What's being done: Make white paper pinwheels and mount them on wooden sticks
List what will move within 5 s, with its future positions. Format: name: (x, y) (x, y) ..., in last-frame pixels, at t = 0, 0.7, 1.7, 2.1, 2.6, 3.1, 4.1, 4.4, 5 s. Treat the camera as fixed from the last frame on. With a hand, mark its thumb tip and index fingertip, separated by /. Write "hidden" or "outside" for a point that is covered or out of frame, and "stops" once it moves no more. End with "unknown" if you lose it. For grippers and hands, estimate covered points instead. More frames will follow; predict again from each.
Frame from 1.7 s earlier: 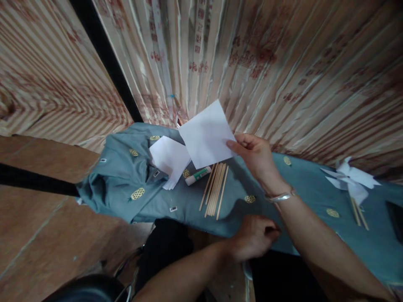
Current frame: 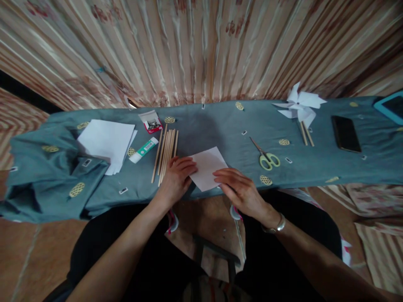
left hand: (192, 174)/(199, 170) (215, 199)/(216, 177) (214, 200)/(213, 175) (214, 200)/(213, 176) (213, 200)/(213, 175) (209, 196)/(208, 175) (200, 191)/(202, 175) (197, 191)/(197, 176) (193, 189)/(192, 176)
right hand: (222, 183)/(214, 183) (224, 164)/(223, 161) (221, 163)/(219, 164) (222, 164)/(220, 165) (215, 171)/(217, 161) (231, 175)/(231, 164) (214, 187)/(203, 176) (225, 188)/(213, 179) (242, 174)/(238, 163)

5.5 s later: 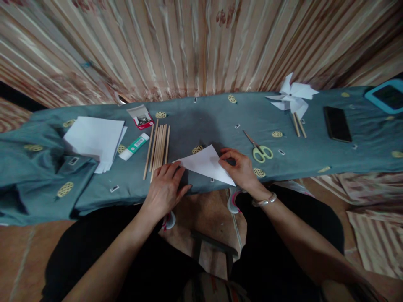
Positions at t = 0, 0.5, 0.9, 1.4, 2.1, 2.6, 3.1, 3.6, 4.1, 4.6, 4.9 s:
square white paper sheet: (207, 164) (211, 163) (209, 155) (198, 155) (206, 159) (210, 170) (208, 166) (205, 162) stops
left hand: (187, 183)/(185, 170) (188, 182)/(187, 167) (196, 180)/(190, 157) (202, 162)/(170, 138) (196, 181)/(206, 173) (196, 184)/(205, 181) (191, 178)/(195, 178) (212, 193)/(217, 175) (212, 193)/(215, 173) stops
right hand: (220, 161)/(220, 161) (223, 159)/(224, 161) (223, 155)/(226, 157) (208, 159)/(210, 156) (227, 159)/(225, 145) (230, 173)/(219, 171) (225, 168)/(226, 172) (222, 161)/(223, 164) stops

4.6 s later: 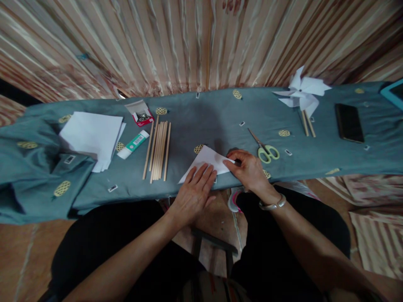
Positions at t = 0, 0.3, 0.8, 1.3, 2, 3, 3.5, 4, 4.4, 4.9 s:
square white paper sheet: (207, 162) (207, 162) (207, 162) (209, 163) (210, 166) (213, 164) (214, 163) (208, 152) (205, 152) (202, 154)
left hand: (214, 195)/(217, 173) (214, 195)/(216, 173) (213, 196)/(215, 173) (213, 196)/(215, 173) (185, 200)/(193, 181) (178, 202)/(185, 182) (181, 195)/(189, 179) (184, 195)/(189, 173) (187, 186)/(178, 165) (178, 160)/(183, 162)
right hand: (224, 161)/(226, 163) (225, 160)/(225, 163) (218, 172)/(223, 153) (241, 165)/(245, 149) (237, 169)/(235, 155) (246, 168)/(236, 156) (248, 169)/(236, 156) (234, 150)/(224, 142) (232, 147)/(222, 136) (227, 151)/(224, 139)

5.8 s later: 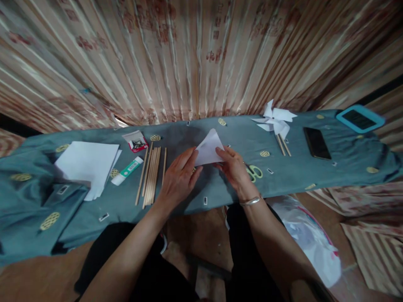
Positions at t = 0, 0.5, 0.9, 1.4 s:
square white paper sheet: (210, 149) (193, 149) (194, 152) (195, 154)
left hand: (200, 169)/(200, 152) (185, 160)/(175, 144) (188, 160)/(188, 162) (184, 162)/(185, 167)
right hand: (216, 149)/(215, 148) (206, 155)/(209, 154) (204, 158)/(207, 157) (213, 157)/(214, 159)

